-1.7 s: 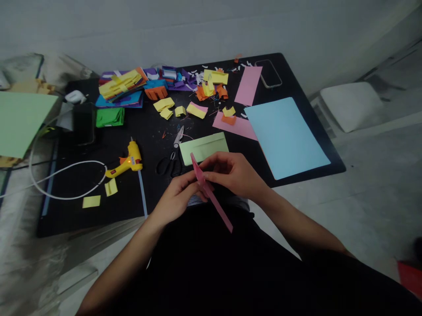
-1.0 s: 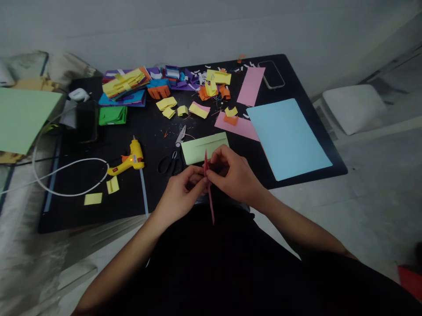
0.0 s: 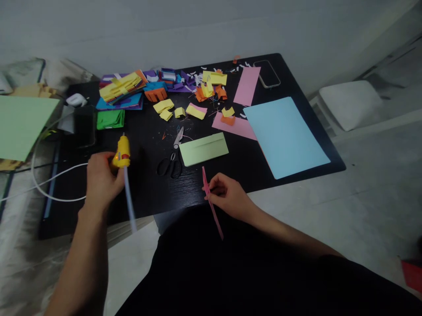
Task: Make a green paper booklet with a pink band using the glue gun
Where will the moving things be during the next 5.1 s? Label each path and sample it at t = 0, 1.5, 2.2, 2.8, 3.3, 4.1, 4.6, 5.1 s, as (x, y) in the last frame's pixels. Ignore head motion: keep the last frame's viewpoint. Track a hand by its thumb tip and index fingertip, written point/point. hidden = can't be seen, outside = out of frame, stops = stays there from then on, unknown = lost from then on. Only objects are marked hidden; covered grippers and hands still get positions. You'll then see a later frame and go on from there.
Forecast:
narrow pink paper strip: (212, 203) (215, 186) (202, 197) (197, 190) (188, 173) (185, 173) (189, 168) (190, 165)
yellow glue gun: (123, 154) (163, 181) (158, 161) (147, 156) (136, 152) (155, 166) (140, 160) (135, 150)
left hand: (125, 166)/(117, 157) (171, 185)/(171, 189) (186, 170)/(175, 169) (177, 164)/(166, 162) (165, 156)/(159, 157) (187, 173)/(175, 168) (156, 162)/(150, 162) (136, 160)/(130, 152)
right hand: (207, 196)/(212, 190) (201, 182)/(201, 173) (191, 187)/(192, 180) (197, 196)/(198, 200) (200, 193)/(201, 189) (190, 201)/(195, 191) (196, 189)/(196, 184) (200, 183)/(201, 183)

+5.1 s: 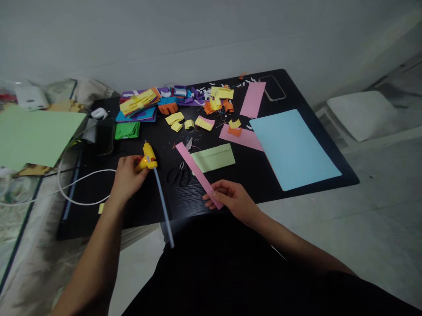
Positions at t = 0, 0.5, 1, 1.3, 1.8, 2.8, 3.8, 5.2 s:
narrow pink paper strip: (198, 175) (191, 182) (196, 191) (210, 201) (207, 198) (191, 205) (189, 207) (203, 193)
left hand: (148, 168)/(143, 160) (194, 184)/(193, 186) (186, 176)/(185, 185) (197, 182)/(194, 190) (201, 185)/(198, 179) (193, 185)/(199, 195) (193, 193)/(200, 201) (197, 236)/(212, 236)
right hand: (208, 193)/(208, 193) (203, 198)/(205, 199) (199, 202)/(203, 209) (195, 193)/(197, 203) (193, 191)/(196, 200) (205, 217)/(208, 226) (213, 212)/(205, 210) (207, 189)/(207, 189)

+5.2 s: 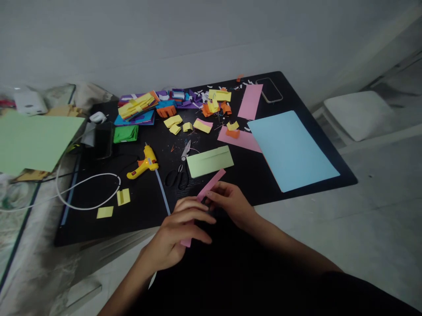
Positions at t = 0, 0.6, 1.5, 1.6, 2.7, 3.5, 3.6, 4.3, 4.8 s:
narrow pink paper strip: (202, 197) (197, 199) (184, 192) (185, 192) (200, 188) (202, 188) stops
light green folded paper booklet: (210, 162) (210, 162) (213, 174) (213, 175) (210, 183) (210, 187) stops
left hand: (196, 241)/(210, 240) (200, 198)/(200, 207) (185, 192)/(186, 194) (187, 192)/(186, 195) (200, 190)/(200, 192) (201, 190)/(199, 187) (201, 190)/(198, 187) (201, 191)/(200, 190) (203, 190)/(200, 191)
right hand: (206, 192)/(206, 192) (207, 184)/(208, 180) (217, 168)/(219, 165) (217, 169)/(220, 165) (214, 182)/(213, 171) (217, 182)/(212, 172) (215, 183)/(212, 172) (215, 184)/(212, 176) (217, 182)/(211, 176)

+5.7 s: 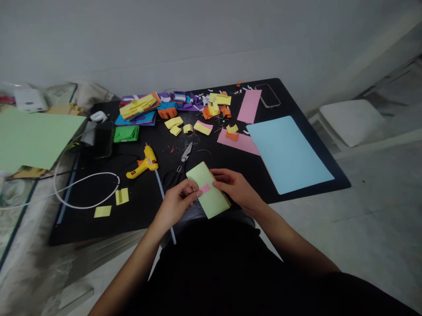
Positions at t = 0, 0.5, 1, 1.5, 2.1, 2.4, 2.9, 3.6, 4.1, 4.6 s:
narrow pink paper strip: (203, 190) (204, 190) (202, 192) (181, 218) (187, 222) (208, 191) (209, 165) (214, 163) (214, 162) (205, 166)
light green folded paper booklet: (208, 190) (207, 189) (205, 191) (210, 192) (217, 210) (214, 210) (213, 209) (211, 209) (211, 205) (209, 203)
left hand: (203, 192)/(198, 193) (204, 190)/(200, 192) (208, 191)/(202, 199) (206, 194)/(211, 194) (203, 198)/(214, 197) (207, 196)/(209, 195) (209, 196)/(207, 194) (210, 204)/(206, 194) (211, 200)/(208, 193) (208, 198)/(207, 196)
right hand: (212, 184)/(208, 172) (211, 186)/(208, 178) (209, 190)/(207, 182) (212, 188)/(211, 180) (208, 197)/(204, 188) (208, 200)/(205, 189) (211, 207)/(205, 195) (212, 205)/(210, 192) (212, 200)/(211, 192) (209, 200)/(212, 189)

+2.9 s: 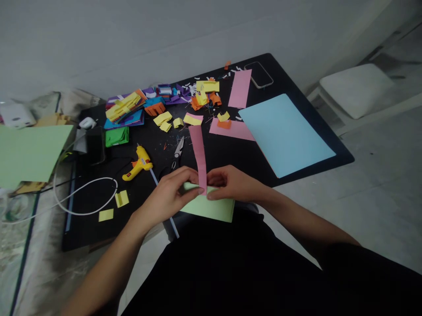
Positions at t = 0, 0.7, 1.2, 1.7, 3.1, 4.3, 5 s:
narrow pink paper strip: (200, 158) (205, 156) (204, 154) (195, 159) (204, 187) (204, 168) (204, 178)
light green folded paper booklet: (208, 202) (206, 202) (206, 197) (203, 196) (204, 178) stops
left hand: (203, 189)/(200, 188) (205, 197)/(201, 187) (205, 193)/(202, 187) (202, 191)/(201, 190) (203, 188)/(204, 188) (205, 171)/(202, 166) (200, 174)/(198, 168)
right hand: (205, 200)/(199, 189) (206, 197)/(203, 185) (206, 193)/(205, 185) (203, 193)/(205, 182) (214, 190)/(208, 190) (214, 194)/(202, 189) (215, 186)/(214, 185)

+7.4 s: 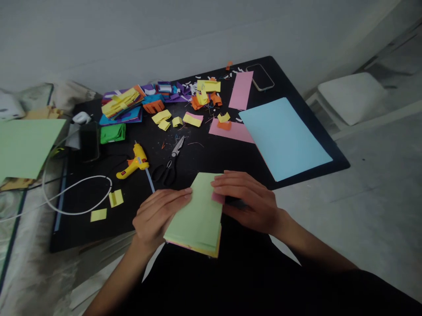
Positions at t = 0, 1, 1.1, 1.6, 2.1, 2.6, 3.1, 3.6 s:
narrow pink paper strip: (218, 195) (201, 192) (201, 191) (200, 190) (197, 191) (192, 191) (194, 185) (197, 177)
yellow glue gun: (138, 161) (138, 161) (138, 161) (138, 161) (138, 161) (138, 161) (139, 159) (131, 154)
light green folded paper booklet: (199, 213) (206, 191) (206, 190) (207, 189) (206, 188) (209, 187) (208, 184) (205, 182)
left hand: (178, 211)/(195, 199) (192, 195)/(192, 200) (192, 195)/(192, 200) (193, 193)/(189, 201) (189, 192)/(185, 202) (167, 179)/(168, 181) (136, 172)/(133, 159) (132, 167)/(127, 156)
right hand: (218, 203)/(213, 193) (211, 185)/(212, 190) (210, 184)/(211, 190) (211, 183)/(212, 188) (210, 185)/(211, 188) (212, 182)/(213, 186) (209, 178)/(210, 178) (210, 172)/(208, 174)

